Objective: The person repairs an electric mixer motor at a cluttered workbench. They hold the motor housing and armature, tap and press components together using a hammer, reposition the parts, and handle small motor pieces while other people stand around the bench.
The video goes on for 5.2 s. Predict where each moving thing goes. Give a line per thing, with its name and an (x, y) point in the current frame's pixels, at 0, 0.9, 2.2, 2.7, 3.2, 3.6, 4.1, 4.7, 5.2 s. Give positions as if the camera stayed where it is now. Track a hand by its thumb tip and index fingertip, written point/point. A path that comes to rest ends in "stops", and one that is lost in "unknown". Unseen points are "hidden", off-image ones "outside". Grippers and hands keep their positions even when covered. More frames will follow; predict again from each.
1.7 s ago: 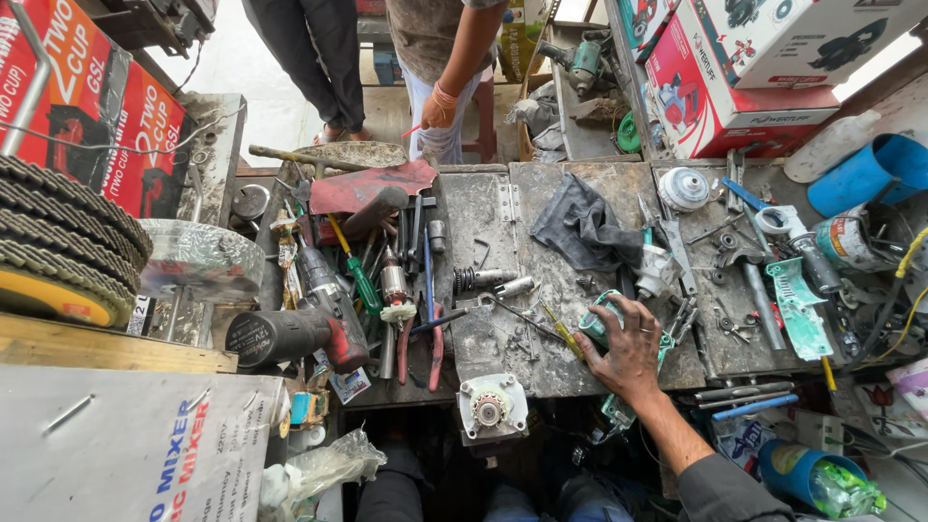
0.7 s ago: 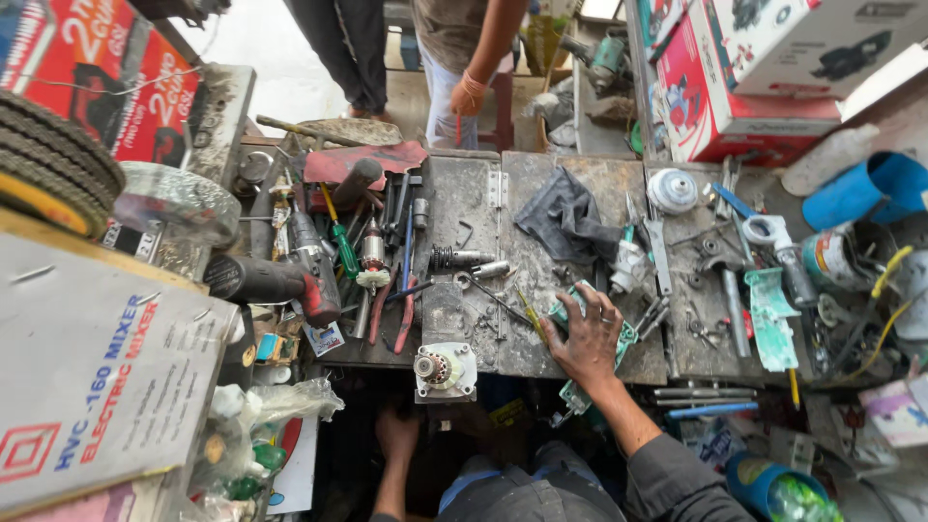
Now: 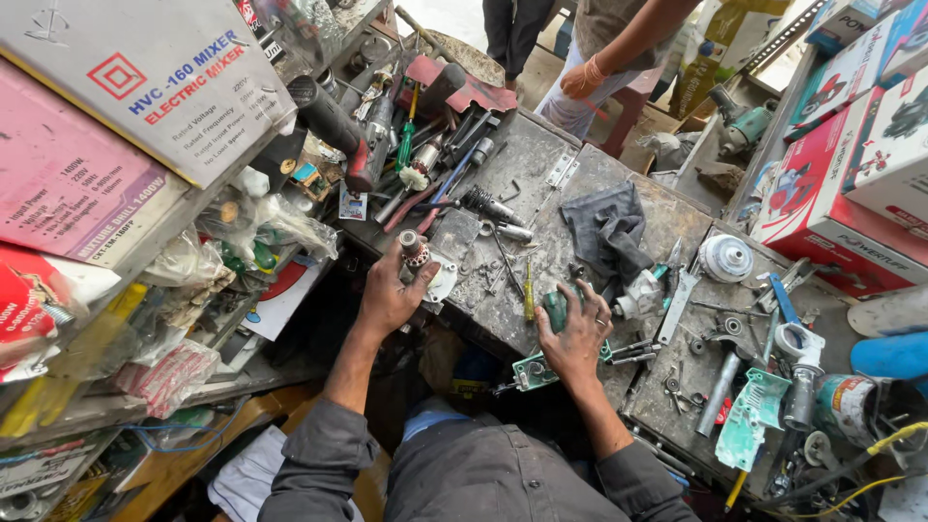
motor armature with metal gear housing: (422, 265) (453, 242) (400, 262) (375, 231) (389, 248) (422, 267) (433, 274) (417, 269) (418, 267)
left hand: (435, 266)/(413, 241) (437, 215)/(468, 229) (415, 270)/(408, 242) (356, 213)/(380, 218) (364, 223)/(393, 234) (426, 264)/(416, 244) (451, 284)/(430, 254) (437, 267)/(419, 246) (432, 257)/(424, 249)
right hand: (536, 313)/(559, 285) (446, 293)/(500, 243) (401, 306)/(426, 252) (394, 293)/(422, 235) (403, 303)/(428, 248) (421, 313)/(444, 260) (428, 317)/(448, 261) (419, 311)/(429, 250) (413, 310)/(431, 247)

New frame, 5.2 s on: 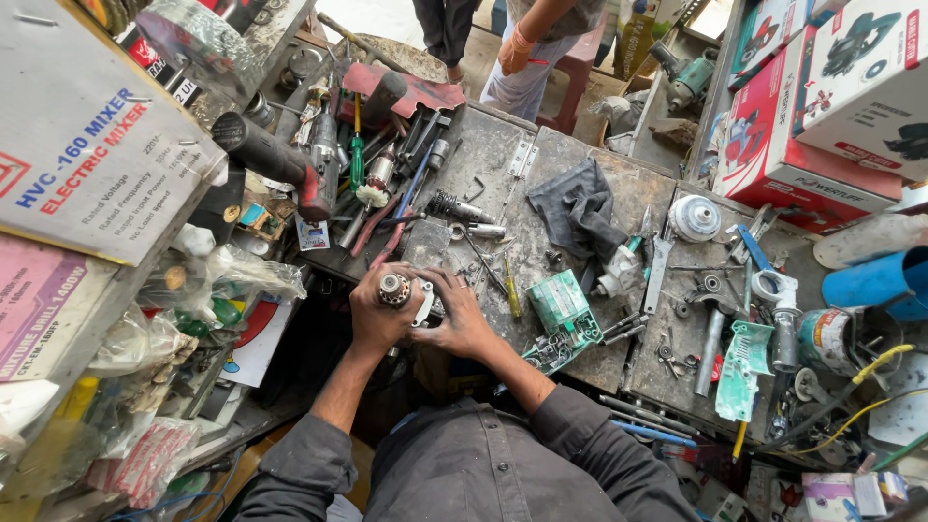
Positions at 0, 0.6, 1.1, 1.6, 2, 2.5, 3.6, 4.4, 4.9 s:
motor armature with metal gear housing: (406, 294) (398, 297) (394, 297) (396, 291) (391, 292) (382, 295) (378, 292) (378, 299) (371, 290)
steel claw hammer: (715, 325) (719, 322) (710, 325) (723, 320) (604, 268) (343, 263) (354, 247) (334, 278) (332, 268)
left hand: (418, 281)/(408, 274) (414, 279)/(405, 275) (417, 284)/(400, 279) (425, 284)/(397, 278) (407, 279)/(381, 284) (398, 279)/(374, 284) (393, 280)/(371, 287) (387, 301)/(368, 269) (390, 302)/(370, 276)
right hand: (408, 338)/(414, 268) (706, 327)/(725, 318) (694, 324)/(724, 325) (714, 315)/(728, 327) (625, 295)/(607, 286) (385, 287)/(371, 247) (390, 273)/(380, 234) (372, 306)/(358, 267) (372, 295)/(360, 257)

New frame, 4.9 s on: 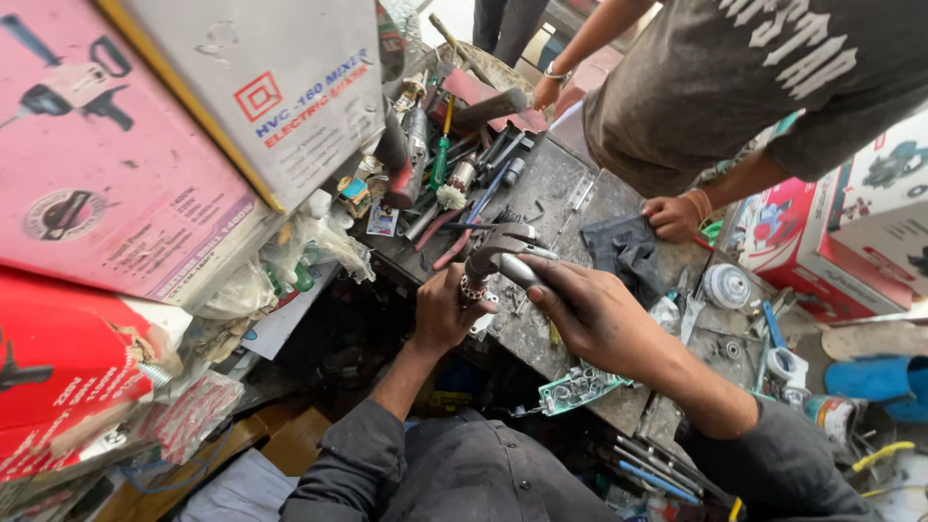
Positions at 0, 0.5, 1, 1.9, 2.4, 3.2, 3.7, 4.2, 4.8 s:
steel claw hammer: (510, 264) (506, 262) (533, 252) (520, 277) (515, 274) (517, 273) (532, 245) (584, 229) (520, 267)
left hand: (496, 305)/(471, 277) (497, 301)/(466, 280) (496, 295)/(472, 275) (498, 298)/(473, 280) (497, 289)/(483, 269) (499, 285)/(478, 271) stops
right hand: (530, 296)/(519, 259) (526, 292)/(517, 257) (549, 287)/(547, 255) (536, 309)/(526, 267) (534, 309)/(523, 265) (539, 304)/(525, 263) (549, 285)/(539, 249) (582, 272)/(575, 249) (549, 293)/(538, 260)

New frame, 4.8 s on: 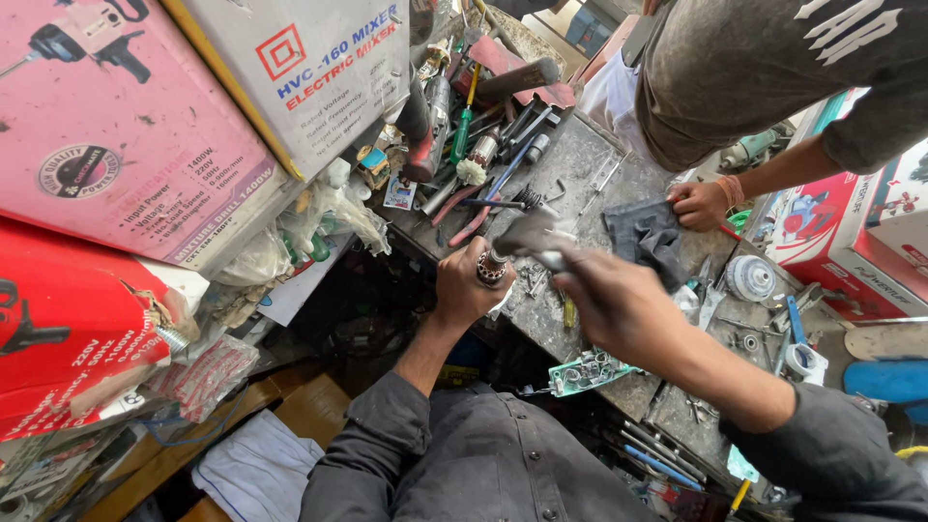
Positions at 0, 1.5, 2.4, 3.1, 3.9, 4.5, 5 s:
motor armature with metal gear housing: (492, 273) (493, 274) (493, 275) (493, 258) (550, 290) stops
steel claw hammer: (544, 249) (624, 221) (691, 217) (662, 273) (640, 293) (634, 294) (623, 278)
left hand: (510, 263)/(487, 260) (511, 264)/(488, 266) (510, 268)/(487, 264) (491, 235)/(498, 240) (541, 265)/(557, 266) (506, 233)/(551, 260) (547, 267)/(559, 265)
right hand: (573, 279)/(564, 243) (621, 264)/(610, 232) (648, 268)/(634, 237) (634, 311)/(636, 273) (550, 344)/(623, 284) (537, 337)/(611, 290) (580, 318)/(587, 285)

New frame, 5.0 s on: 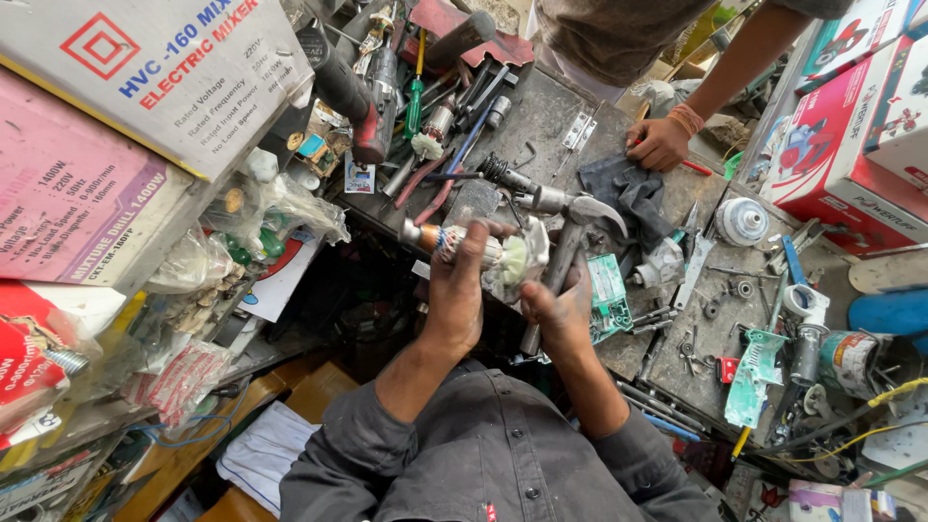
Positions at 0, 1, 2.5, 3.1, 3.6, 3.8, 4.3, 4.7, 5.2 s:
motor armature with metal gear housing: (490, 252) (530, 263) (563, 250) (565, 251) (559, 251) (563, 254) (554, 255) (559, 252) (585, 261)
steel claw hammer: (571, 235) (626, 260) (645, 289) (692, 307) (744, 374) (661, 320) (639, 304) (636, 301) (728, 340)
left hand: (479, 233)/(500, 229) (550, 289)/(513, 226) (546, 207)/(583, 215) (545, 206)/(584, 215) (534, 206)/(578, 213) (539, 210)/(577, 216) (538, 209)/(580, 220) (534, 206)/(577, 217) (538, 207)/(589, 222)
right hand: (526, 282)/(540, 247) (550, 274)/(592, 257) (646, 315)/(651, 319) (684, 340)/(682, 337) (711, 378)/(707, 370) (663, 352)/(665, 358) (645, 342)/(651, 334) (645, 345)/(650, 330) (712, 347)/(726, 341)

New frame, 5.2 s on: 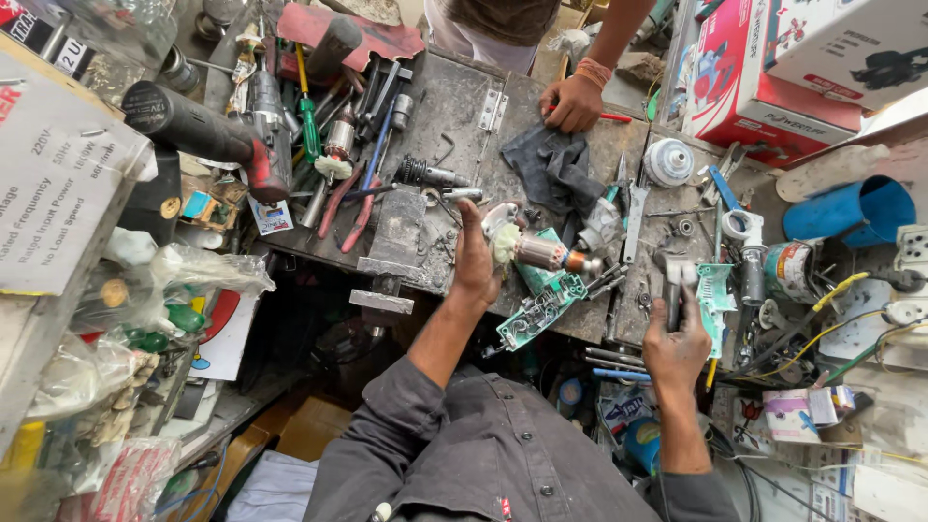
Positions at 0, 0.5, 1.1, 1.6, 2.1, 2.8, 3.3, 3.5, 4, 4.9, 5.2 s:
motor armature with metal gear housing: (519, 246) (551, 280) (515, 263) (498, 245) (495, 238) (488, 239) (488, 233) (495, 235) (488, 241) (488, 226) (493, 227)
steel claw hammer: (673, 286) (644, 298) (644, 299) (636, 322) (589, 307) (623, 317) (760, 439) (581, 297) (633, 323) (782, 474) (676, 336)
left hand: (457, 206)/(515, 205) (494, 306)/(511, 211) (449, 215)/(515, 211) (466, 205)/(505, 206) (464, 201)/(505, 200) (458, 197)/(499, 194) (456, 195)/(495, 192) (467, 192)/(508, 192) (459, 191)/(500, 191) stops
right hand: (659, 297)/(672, 287) (640, 313)/(659, 296) (639, 304)/(654, 300) (636, 356)/(617, 344) (590, 335)/(587, 324) (609, 355)/(609, 352) (646, 378)/(632, 380) (600, 354)/(597, 354) (616, 360)/(607, 361) (609, 349)/(607, 353) (665, 363)/(641, 360)

